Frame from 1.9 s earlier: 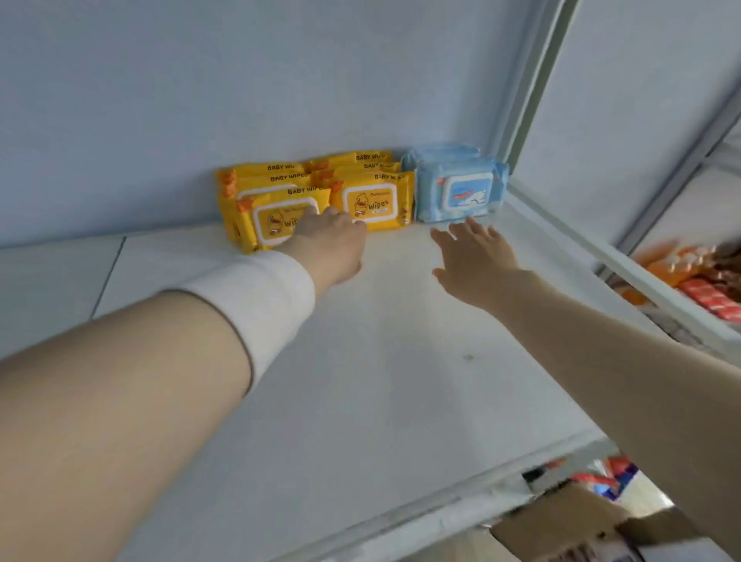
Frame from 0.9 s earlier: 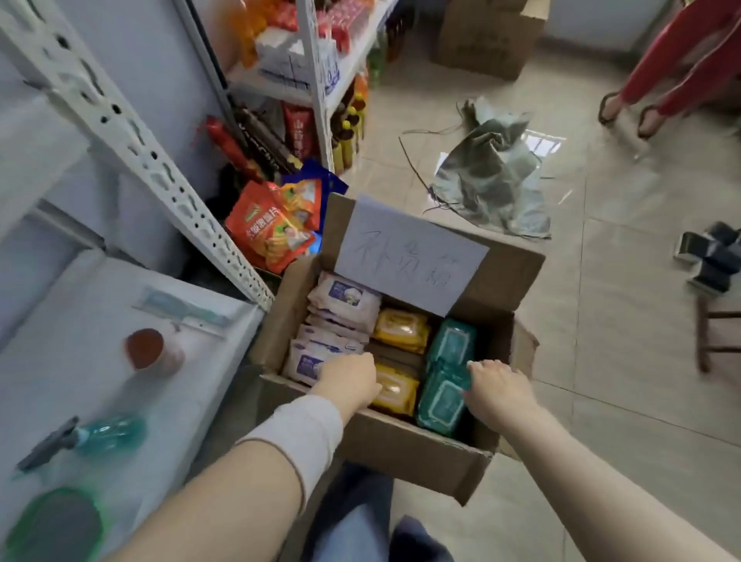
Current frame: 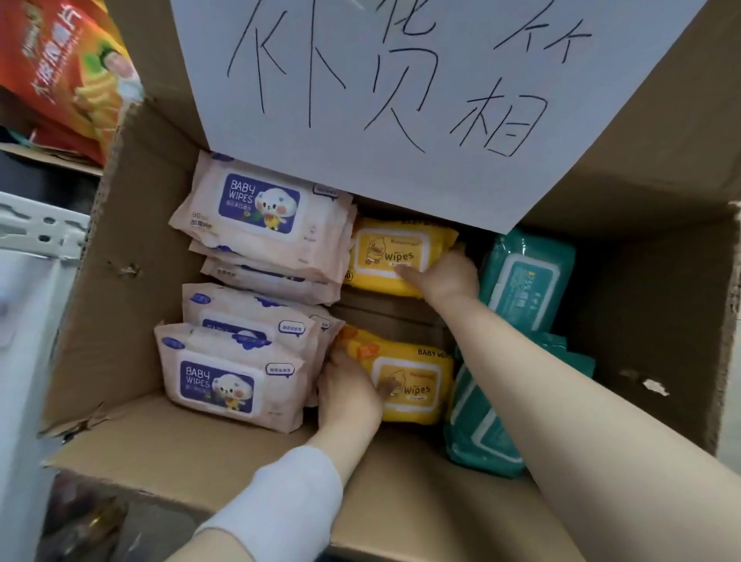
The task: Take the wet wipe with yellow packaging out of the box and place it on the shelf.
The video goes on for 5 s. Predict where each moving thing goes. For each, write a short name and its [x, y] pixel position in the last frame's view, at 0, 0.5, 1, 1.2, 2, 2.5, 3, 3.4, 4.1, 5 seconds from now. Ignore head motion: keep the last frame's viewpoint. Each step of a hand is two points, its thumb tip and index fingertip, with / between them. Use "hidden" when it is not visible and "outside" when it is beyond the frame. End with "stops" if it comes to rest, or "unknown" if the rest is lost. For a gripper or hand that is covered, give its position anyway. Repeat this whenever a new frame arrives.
yellow baby wipes pack: [397, 379] [385, 411] hidden hidden hidden hidden hidden hidden hidden hidden
yellow baby wipes pack: [395, 257] [426, 288] hidden hidden hidden hidden hidden hidden hidden hidden
yellow baby wipes pack: hidden hidden hidden [359, 521] [359, 521] [359, 521] [359, 521] [359, 521] [359, 521] [387, 373]
yellow baby wipes pack: hidden hidden hidden [401, 313] [401, 313] [401, 313] [401, 313] [401, 313] [401, 313] [403, 258]
left hand: [392, 375]/[332, 340] [381, 407]/[351, 388] unknown
right hand: [394, 264]/[435, 263] [424, 272]/[458, 278] unknown

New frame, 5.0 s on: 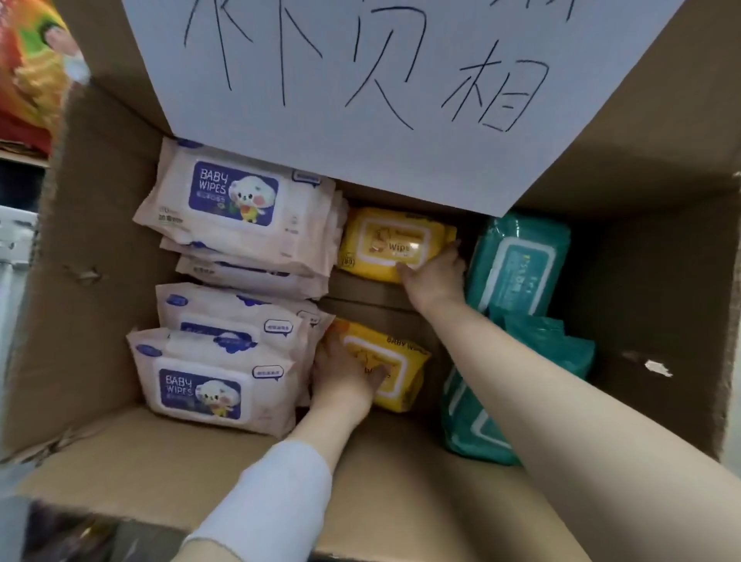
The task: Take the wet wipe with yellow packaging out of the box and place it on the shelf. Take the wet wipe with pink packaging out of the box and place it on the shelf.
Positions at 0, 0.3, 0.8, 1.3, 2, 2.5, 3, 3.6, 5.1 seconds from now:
yellow baby wipes pack: [382, 365] [391, 372] [401, 378] outside hidden hidden hidden hidden hidden
yellow baby wipes pack: [394, 246] [393, 251] [392, 257] [548, 414] hidden hidden hidden hidden hidden
left hand: [381, 362]/[326, 321] [384, 367]/[340, 352] [395, 366]/[370, 368] outside unknown
right hand: [397, 259]/[459, 238] [395, 250]/[457, 243] [388, 249]/[416, 259] [551, 379]/[578, 401] unknown

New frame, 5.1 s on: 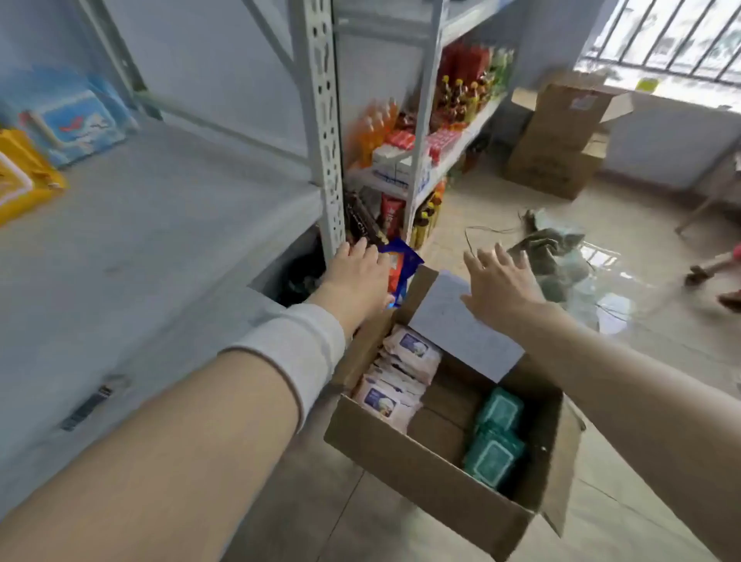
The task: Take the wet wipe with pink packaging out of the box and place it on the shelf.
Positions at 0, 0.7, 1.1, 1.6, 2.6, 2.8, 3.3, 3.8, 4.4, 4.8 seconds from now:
pink baby wipes pack: [383, 403] [383, 403] [383, 407] [388, 406] [399, 403] [401, 406] [340, 558] hidden outside outside
pink baby wipes pack: [413, 349] [413, 349] [412, 345] [414, 349] [430, 369] [439, 373] [419, 396] outside outside outside
left hand: [392, 289]/[384, 246] [388, 389]/[374, 368] [381, 399]/[362, 381] [388, 403]/[362, 380] [394, 393]/[385, 388] [393, 398]/[385, 390] outside/[309, 541] unknown
right hand: [459, 290]/[467, 245] [451, 389]/[464, 372] [420, 353]/[433, 362] [422, 348]/[428, 362] [436, 366]/[437, 373] [448, 366]/[449, 374] [440, 387]/[433, 373] outside outside outside

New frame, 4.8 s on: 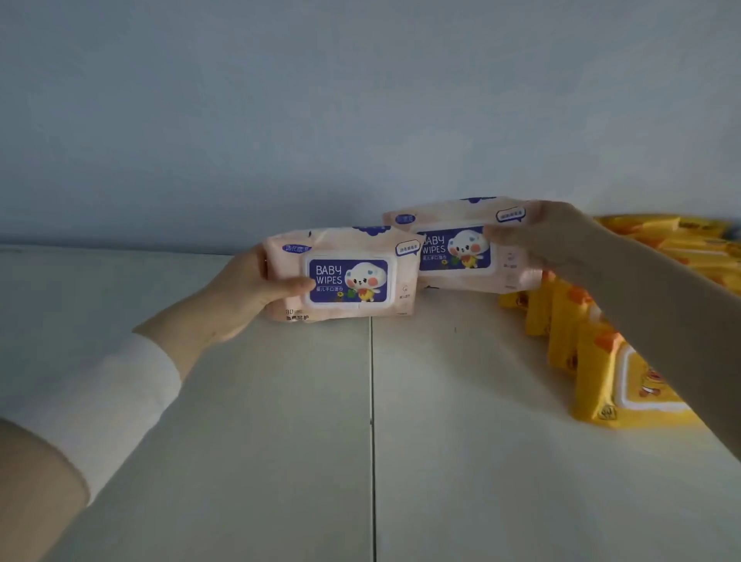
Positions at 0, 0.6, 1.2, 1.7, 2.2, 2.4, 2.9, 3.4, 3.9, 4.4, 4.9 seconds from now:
pink baby wipes pack: [343, 276] [341, 253] [321, 247] [332, 247] [323, 234] stops
pink baby wipes pack: [463, 247] [449, 241] [441, 243] [439, 242] [433, 220] stops
left hand: [325, 292]/[320, 251] [314, 269]/[306, 231] [293, 271]/[278, 228] [301, 271]/[249, 220] [413, 398]/[409, 285] outside/[687, 461] unknown
right hand: [478, 232]/[492, 216] [466, 221]/[481, 200] [465, 224]/[483, 205] [468, 225]/[496, 184] [567, 436]/[600, 339] outside unknown

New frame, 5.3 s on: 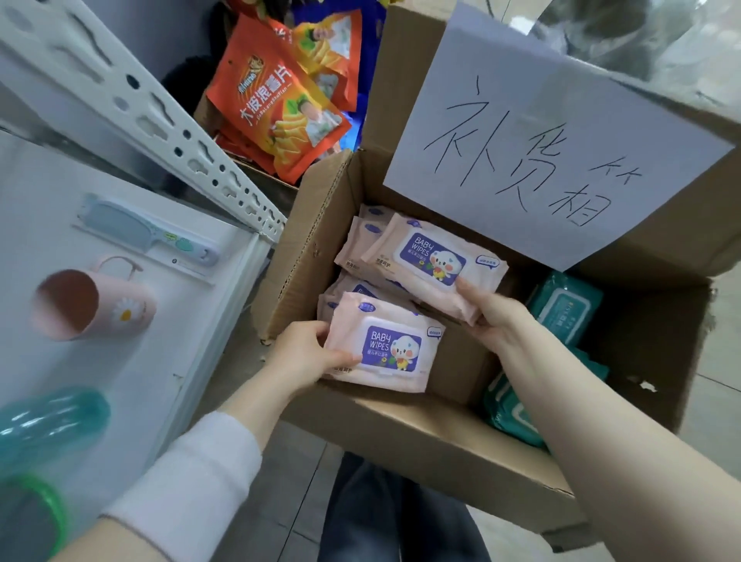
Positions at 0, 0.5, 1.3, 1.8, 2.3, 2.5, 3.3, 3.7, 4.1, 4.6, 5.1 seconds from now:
pink baby wipes pack: [435, 263] [453, 490] hidden hidden hidden hidden hidden hidden hidden hidden hidden
right hand: [451, 277]/[457, 285] [673, 553]/[572, 478] unknown

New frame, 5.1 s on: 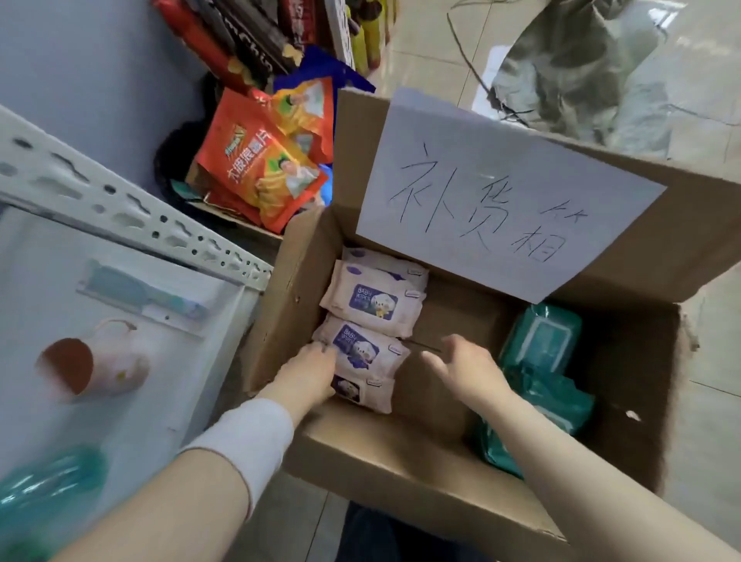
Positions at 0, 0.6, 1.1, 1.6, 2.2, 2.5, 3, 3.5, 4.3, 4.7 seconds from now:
pink baby wipes pack: [359, 390] [367, 379] [376, 364] [379, 358] [335, 432] outside hidden hidden hidden hidden
pink baby wipes pack: [373, 300] [373, 297] [384, 290] [384, 295] [425, 350] [440, 538] hidden hidden hidden hidden
left hand: [334, 387]/[332, 349] [345, 360]/[352, 339] [359, 352]/[347, 338] [355, 360]/[346, 343] [294, 445]/[282, 431] outside unknown
right hand: [419, 349]/[439, 336] [389, 303]/[403, 307] [404, 281]/[409, 291] [406, 283]/[410, 291] [446, 338]/[450, 349] [497, 549]/[480, 460] unknown

